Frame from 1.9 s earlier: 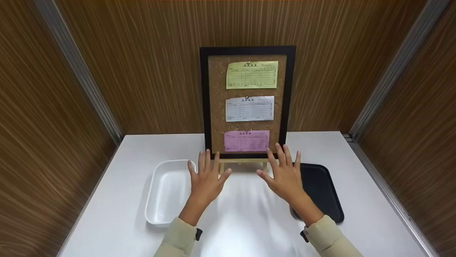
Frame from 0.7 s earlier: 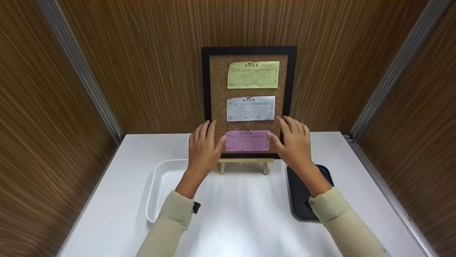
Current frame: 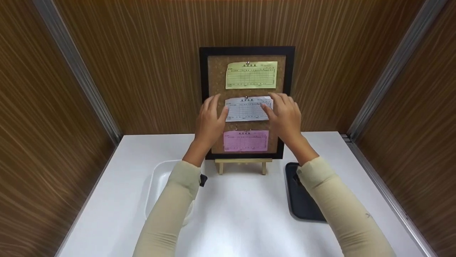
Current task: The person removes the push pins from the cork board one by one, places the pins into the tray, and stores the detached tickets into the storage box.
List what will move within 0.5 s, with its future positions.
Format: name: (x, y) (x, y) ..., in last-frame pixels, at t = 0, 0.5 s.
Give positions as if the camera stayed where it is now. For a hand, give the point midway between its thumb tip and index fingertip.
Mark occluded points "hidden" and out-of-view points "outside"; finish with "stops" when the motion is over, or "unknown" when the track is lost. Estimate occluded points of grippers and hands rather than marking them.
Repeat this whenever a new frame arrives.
left hand: (227, 99) (228, 83)
right hand: (268, 98) (261, 83)

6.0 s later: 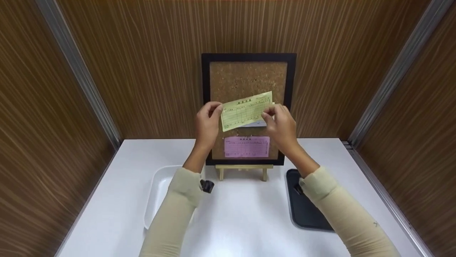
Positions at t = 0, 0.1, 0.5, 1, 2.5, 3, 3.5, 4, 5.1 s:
yellow paper ticket: hidden (247, 116) (233, 135) (208, 152) (167, 189) (169, 196) (170, 200) (168, 207) (168, 207)

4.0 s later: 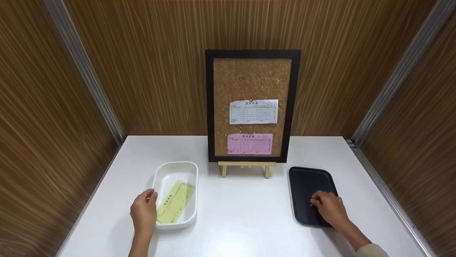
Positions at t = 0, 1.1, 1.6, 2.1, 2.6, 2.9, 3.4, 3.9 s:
left hand: (158, 188) (200, 157) (219, 134) (230, 113) (235, 104) stops
right hand: (316, 198) (302, 169) (288, 146) (273, 126) (265, 111) (260, 107) (256, 101) (255, 100)

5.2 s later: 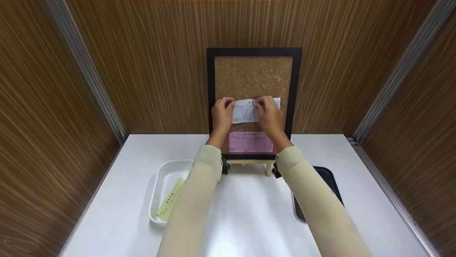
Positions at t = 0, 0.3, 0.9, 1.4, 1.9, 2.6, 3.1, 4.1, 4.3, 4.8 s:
white paper ticket: hidden (256, 111) (254, 122) (245, 142) (224, 158) (191, 172) (177, 180) (186, 196) stops

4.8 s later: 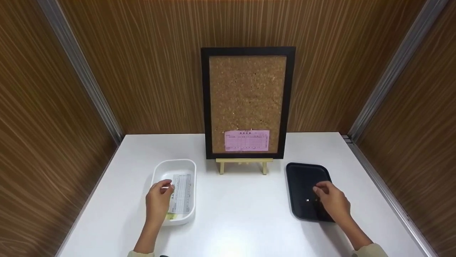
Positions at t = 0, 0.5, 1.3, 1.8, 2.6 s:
left hand: (176, 181) (199, 167) (225, 143) (228, 135) (229, 132)
right hand: (319, 184) (302, 169) (271, 149) (263, 140) (250, 131)

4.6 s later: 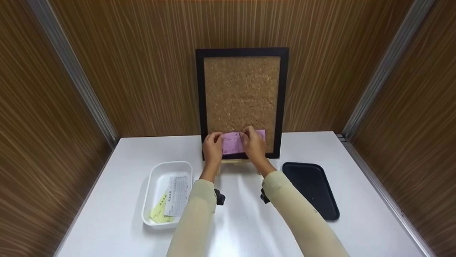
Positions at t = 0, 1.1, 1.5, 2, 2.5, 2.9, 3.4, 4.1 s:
pink paper ticket: (242, 142) (243, 141) (237, 142) (212, 152) (192, 167) (181, 176) (167, 184) (165, 191)
metal push pin: hidden hidden hidden hidden (285, 175) (296, 180) (301, 185) (303, 189)
left hand: (226, 134) (227, 135) (220, 138) (191, 150) (170, 167) (158, 177) (148, 184) (151, 189)
right hand: (245, 132) (248, 138) (255, 151) (270, 165) (288, 173) (300, 178) (306, 182) (308, 186)

